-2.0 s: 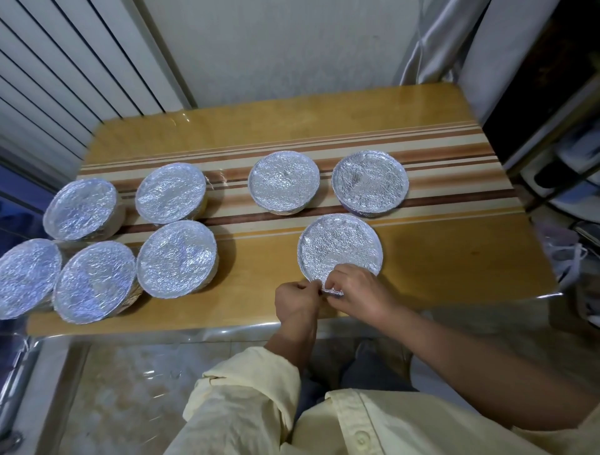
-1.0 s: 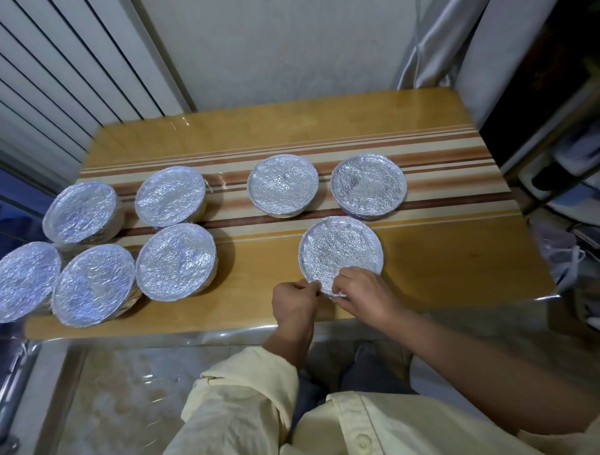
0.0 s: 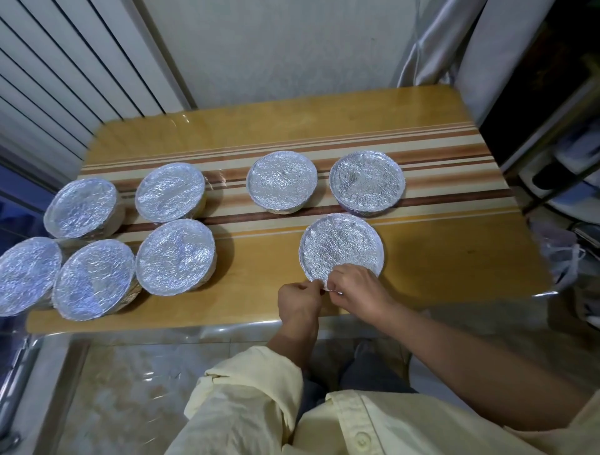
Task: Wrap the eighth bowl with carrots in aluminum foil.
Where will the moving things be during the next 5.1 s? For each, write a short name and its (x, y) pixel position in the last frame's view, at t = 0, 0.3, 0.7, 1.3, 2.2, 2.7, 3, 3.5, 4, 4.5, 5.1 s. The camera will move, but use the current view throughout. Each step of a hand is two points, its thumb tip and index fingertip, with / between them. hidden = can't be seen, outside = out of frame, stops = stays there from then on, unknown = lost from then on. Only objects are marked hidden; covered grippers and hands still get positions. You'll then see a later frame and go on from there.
left hand: (322, 282)/(323, 292) (315, 281)/(318, 291) (315, 279)/(316, 292) (304, 265)/(307, 277) (314, 276)/(320, 294) (316, 268)/(319, 292) (326, 279)/(331, 293) (317, 274)/(325, 293) (327, 271)/(327, 289) (319, 274)/(320, 286) (317, 274)/(312, 289)
right hand: (338, 293)/(338, 292) (332, 300)/(333, 291) (341, 301)/(340, 297) (338, 296)/(338, 294) (337, 295)/(336, 291) (342, 292)/(344, 291) (340, 289)/(341, 288) (339, 292)/(341, 287) (342, 290)/(343, 286) (342, 288)/(341, 285) (322, 291)/(329, 290)

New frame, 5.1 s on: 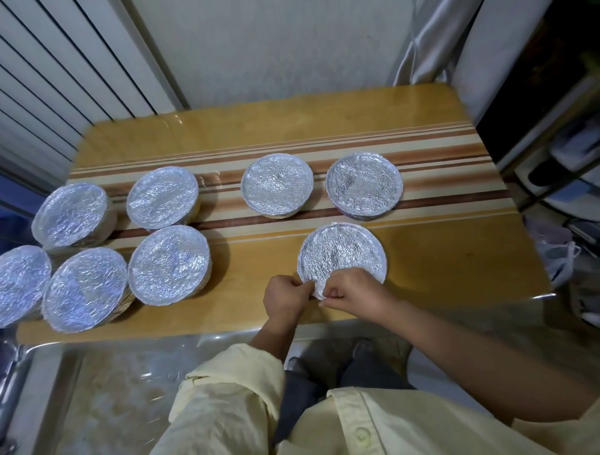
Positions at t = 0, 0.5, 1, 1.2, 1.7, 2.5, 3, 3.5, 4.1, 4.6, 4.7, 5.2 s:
foil-covered bowl: (342, 263) (341, 272) (340, 275) (344, 277) (344, 277) (325, 265) (314, 272) (316, 274) stops
left hand: (314, 281)/(309, 296) (298, 253)/(293, 246) (302, 254)/(312, 245) (306, 251)/(317, 242) (307, 249)/(318, 240) (283, 256)/(290, 247) (266, 276)/(269, 278) (272, 269)/(282, 266) (275, 257)/(285, 250) stops
right hand: (320, 299)/(327, 297) (369, 236)/(363, 232) (365, 244)/(358, 239) (365, 235)/(360, 225) (345, 239)/(336, 234) (351, 232)/(342, 223) (352, 246)/(344, 243) (353, 263)/(349, 256) (349, 249)/(341, 247) (330, 234)/(321, 229) (331, 234)/(322, 231) (329, 233)/(320, 235)

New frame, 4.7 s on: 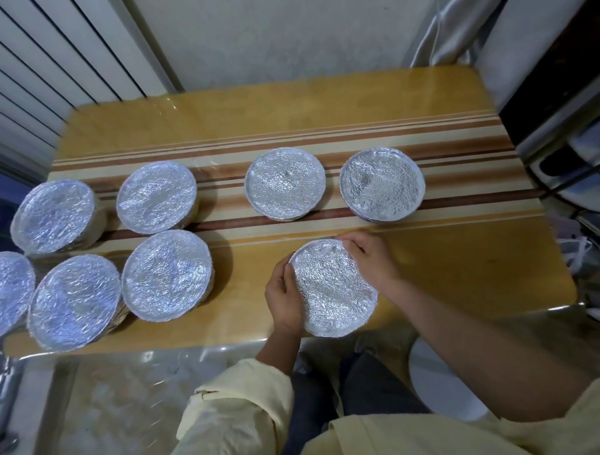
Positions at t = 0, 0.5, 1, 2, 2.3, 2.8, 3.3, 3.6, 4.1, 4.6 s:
foil-covered bowl: (332, 287) (333, 287) (317, 287) (317, 291) (317, 293) (319, 293) (320, 295) (320, 296) (321, 296) (313, 287)
left hand: (285, 267)/(296, 257) (286, 268)/(296, 257) (266, 295)/(270, 290) (268, 278)/(276, 265) (269, 277)/(278, 264) (271, 276)/(280, 263) (273, 274)/(283, 263) (273, 273)/(284, 263) (273, 272)/(285, 261) (263, 279)/(270, 268)
right hand: (346, 242)/(335, 238) (344, 240)/(333, 241) (352, 260)/(353, 261) (344, 261)/(345, 264) (346, 266)/(349, 265) (339, 257)/(340, 261) (334, 254)/(339, 255) (331, 252)/(327, 250) (314, 250)/(297, 249) (338, 237)/(329, 235)

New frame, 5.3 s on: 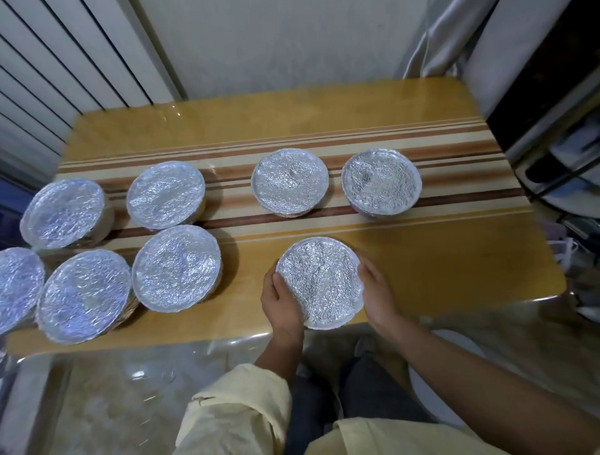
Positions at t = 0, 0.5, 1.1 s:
foil-covered bowl: (320, 282) (305, 278) (302, 274)
left hand: (275, 276)/(280, 263) (260, 279)/(264, 265) (258, 280)/(261, 265)
right hand: (356, 265)/(351, 252) (338, 256)/(329, 242) (343, 263)/(336, 261)

